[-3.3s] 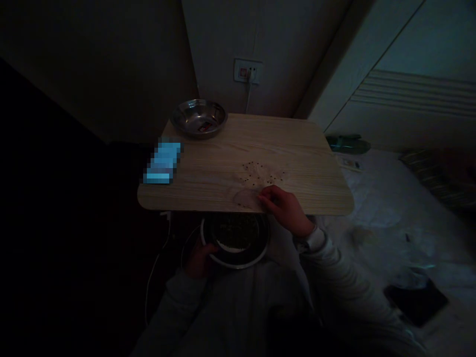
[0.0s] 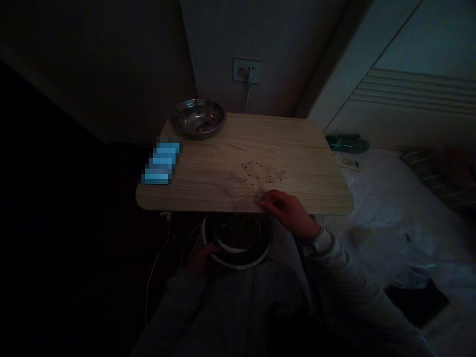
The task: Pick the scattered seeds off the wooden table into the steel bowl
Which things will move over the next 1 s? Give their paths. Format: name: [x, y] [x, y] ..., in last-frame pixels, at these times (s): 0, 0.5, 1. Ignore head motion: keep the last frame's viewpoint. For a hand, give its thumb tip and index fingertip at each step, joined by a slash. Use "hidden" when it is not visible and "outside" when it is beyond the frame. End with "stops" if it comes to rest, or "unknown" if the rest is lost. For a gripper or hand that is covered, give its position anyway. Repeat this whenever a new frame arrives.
clear plastic scraper: [248, 203] [227, 194] [247, 168]
right hand: [260, 204]/[260, 204] [238, 191]/[241, 192] [253, 168]/[258, 174]

